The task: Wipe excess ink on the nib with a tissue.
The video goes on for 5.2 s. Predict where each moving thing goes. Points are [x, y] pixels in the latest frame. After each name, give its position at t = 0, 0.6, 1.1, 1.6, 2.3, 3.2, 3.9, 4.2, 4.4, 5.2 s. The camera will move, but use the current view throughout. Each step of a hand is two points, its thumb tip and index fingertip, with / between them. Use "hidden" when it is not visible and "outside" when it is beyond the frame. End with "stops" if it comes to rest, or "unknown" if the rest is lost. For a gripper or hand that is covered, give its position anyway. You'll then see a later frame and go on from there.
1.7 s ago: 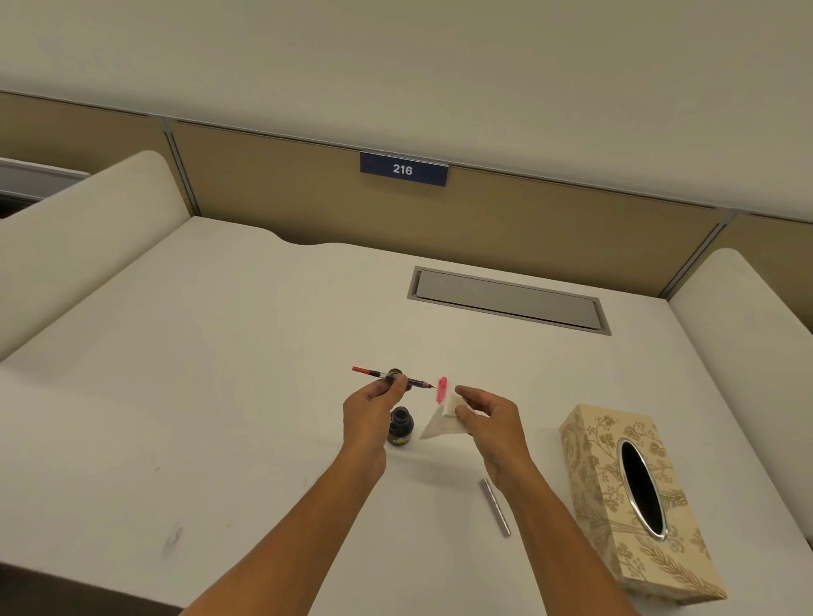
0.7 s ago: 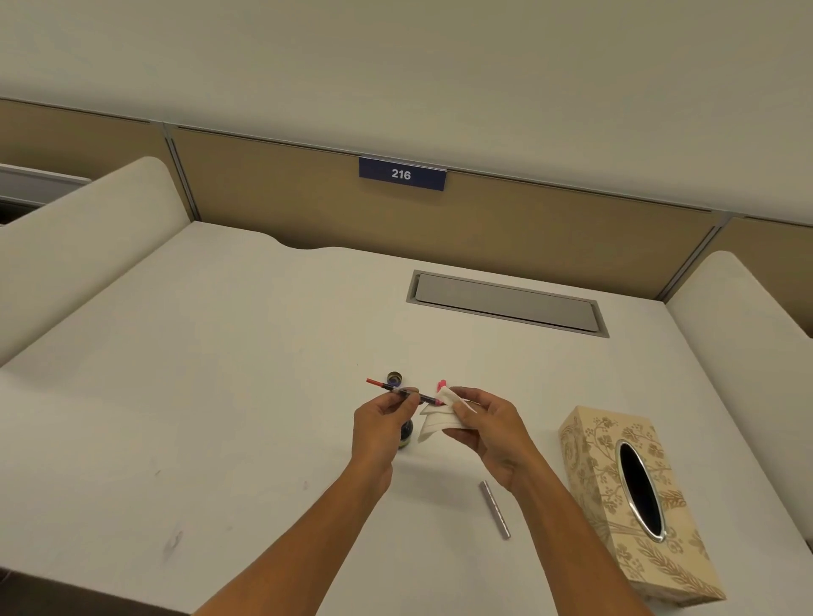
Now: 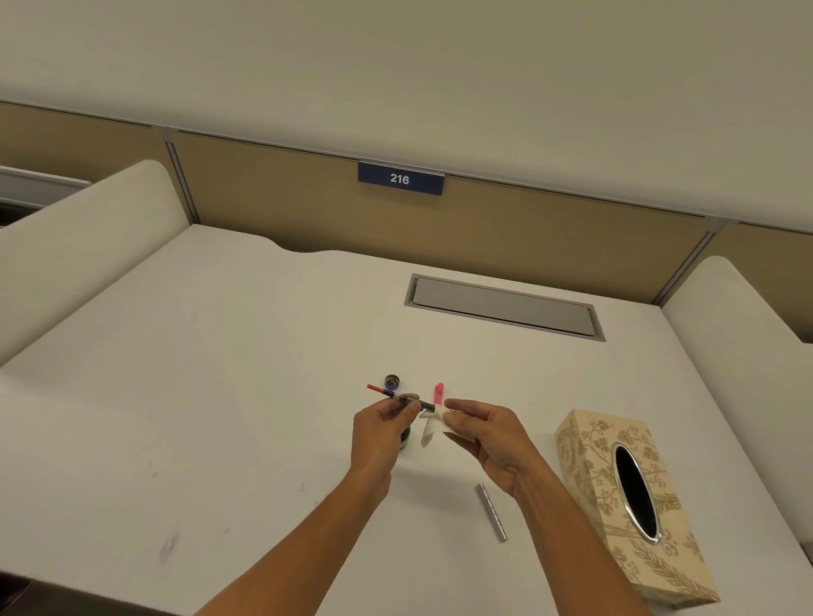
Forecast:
white tissue: [434, 423] [436, 424] [434, 428] [436, 426] [449, 407] [447, 396] [455, 400] stops
right hand: [445, 417]/[443, 404] [445, 409]/[440, 405] [443, 412]/[436, 409] [445, 416]/[443, 409] [450, 416]/[451, 396] [448, 407]/[450, 393] [455, 407]/[459, 391] [452, 400]/[456, 390] [455, 403]/[453, 389] [455, 400]/[459, 387]

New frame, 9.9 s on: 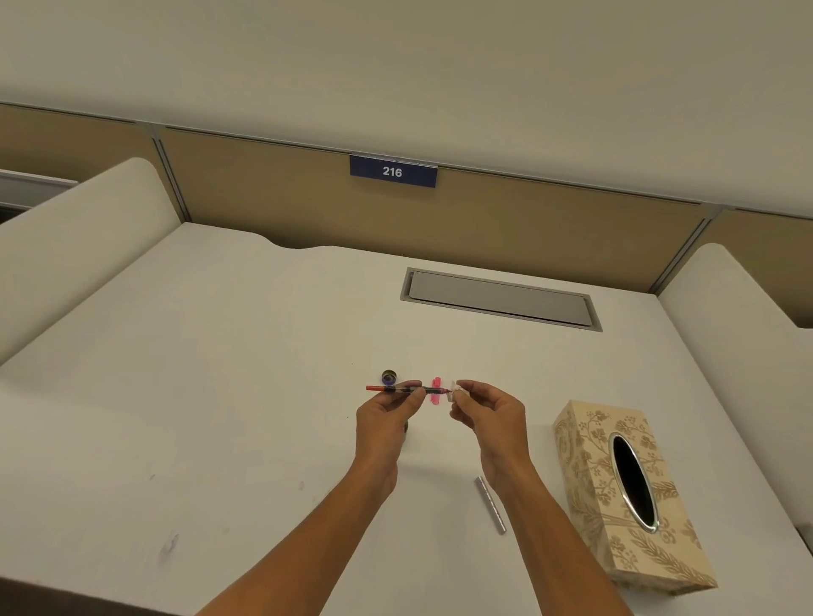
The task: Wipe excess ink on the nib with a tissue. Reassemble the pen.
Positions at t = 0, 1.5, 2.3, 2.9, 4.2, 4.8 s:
fountain pen nib section with red converter: [408, 389] [392, 402] [393, 407] [410, 417] [404, 421] [403, 421]
silver pen barrel: [492, 505] [492, 505] [492, 505] [492, 505] [492, 505] [491, 486]
white tissue: [453, 392] [467, 429] [456, 445] [429, 434] hidden hidden
left hand: [422, 388]/[421, 381] [398, 405]/[408, 403] [395, 409]/[410, 412] [411, 425]/[430, 431] [413, 430]/[420, 428] [409, 428]/[420, 429]
right hand: [454, 392]/[455, 384] [461, 429]/[469, 410] [452, 444]/[458, 430] [432, 431]/[438, 419] [493, 474]/[498, 469] [480, 479]/[485, 483]

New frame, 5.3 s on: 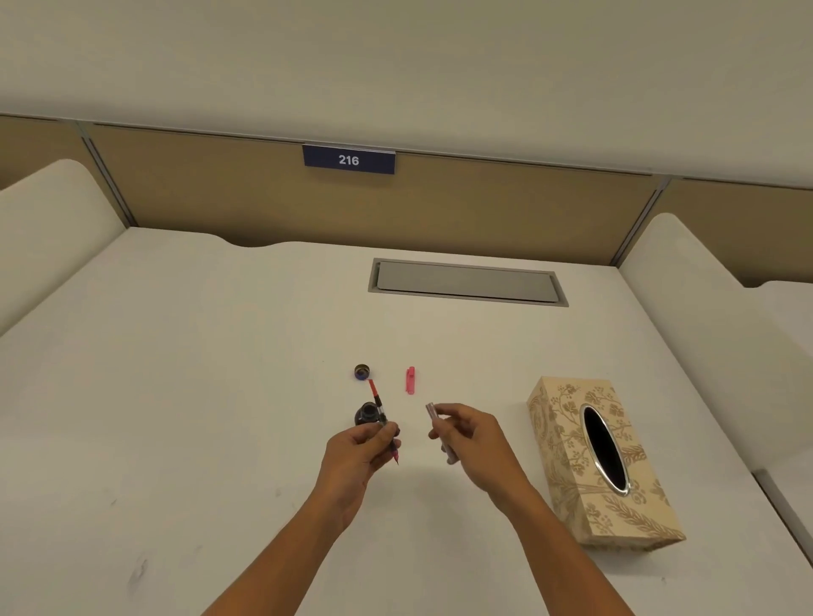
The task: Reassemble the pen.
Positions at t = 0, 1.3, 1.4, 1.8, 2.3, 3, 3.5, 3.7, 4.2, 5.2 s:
fountain pen nib section with red converter: [384, 419] [394, 432] [394, 432] [395, 434] [395, 434] [394, 426] [392, 425] [392, 425] [393, 427] [393, 433]
silver pen barrel: [442, 432] [446, 400] [446, 401] [434, 415] [431, 428] [435, 424] [432, 422] [432, 423] [429, 425] [435, 438]
left hand: [392, 429]/[398, 427] [399, 439]/[395, 436] [399, 440]/[395, 436] [402, 440]/[397, 435] [409, 440]/[404, 430] [401, 433]/[399, 423] [399, 429]/[398, 424] [398, 430]/[397, 426] [399, 431]/[399, 426] [404, 439]/[402, 432]
right hand: [435, 417]/[428, 408] [446, 401]/[428, 393] [446, 403]/[428, 396] [436, 414]/[419, 409] [429, 429]/[413, 419] [432, 426]/[421, 417] [429, 426]/[418, 416] [429, 426]/[418, 416] [427, 428]/[415, 416] [429, 430]/[428, 432]

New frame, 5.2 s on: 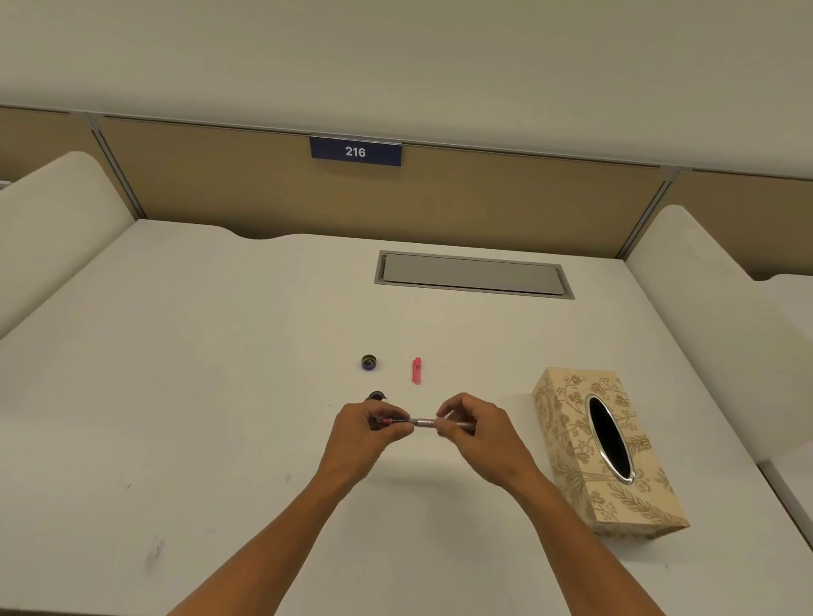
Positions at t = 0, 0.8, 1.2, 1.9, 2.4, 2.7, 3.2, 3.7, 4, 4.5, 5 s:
fountain pen nib section with red converter: [401, 420] [414, 421] [411, 416] [407, 400] [409, 400] [408, 399] [408, 395] [408, 393] [407, 395] [409, 402] [434, 405]
silver pen barrel: [443, 423] [455, 425] [455, 417] [448, 402] [451, 402] [451, 401] [452, 397] [451, 394] [451, 397] [449, 405] [468, 414]
left hand: [412, 426]/[410, 419] [425, 426]/[422, 419] [425, 419]/[422, 411] [419, 403]/[418, 399] [421, 402]/[420, 398] [420, 400]/[420, 396] [420, 396]/[420, 392] [421, 395]/[420, 392] [418, 398]/[419, 393] [419, 406]/[420, 400] [381, 383]/[397, 398]
right hand: [436, 417]/[436, 419] [455, 407]/[455, 395] [463, 401]/[456, 397] [447, 398]/[443, 391] [450, 389]/[444, 383] [448, 394]/[446, 377] [445, 402]/[446, 388] [444, 402]/[443, 393] [444, 398]/[442, 396] [439, 408]/[436, 402] [458, 412]/[454, 404]

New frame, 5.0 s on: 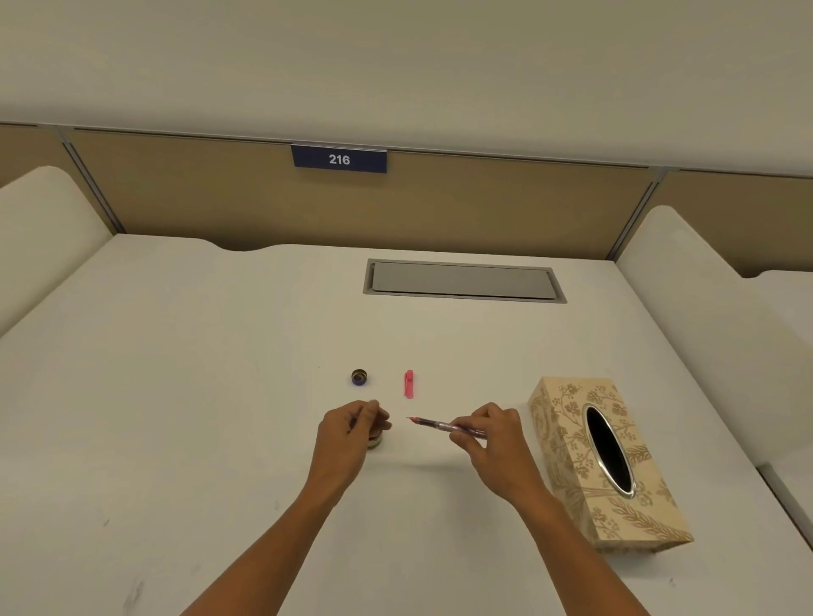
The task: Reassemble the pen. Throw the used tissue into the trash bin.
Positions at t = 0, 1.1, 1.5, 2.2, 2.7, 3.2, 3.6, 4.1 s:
fountain pen nib section with red converter: [427, 422] [423, 444] stops
silver pen barrel: [462, 431] [446, 463] [445, 461] [450, 468] stops
white tissue: hidden [364, 439] [365, 462] [436, 501] [542, 573] outside outside outside
left hand: [371, 403]/[388, 418] [363, 440]/[364, 443] [372, 459]/[368, 459] [436, 507]/[437, 503] [532, 573]/[542, 569] outside outside outside
right hand: [452, 429]/[448, 420] [442, 458]/[442, 450] [439, 460]/[446, 447] [445, 493]/[440, 488] [547, 567]/[538, 561] outside outside outside

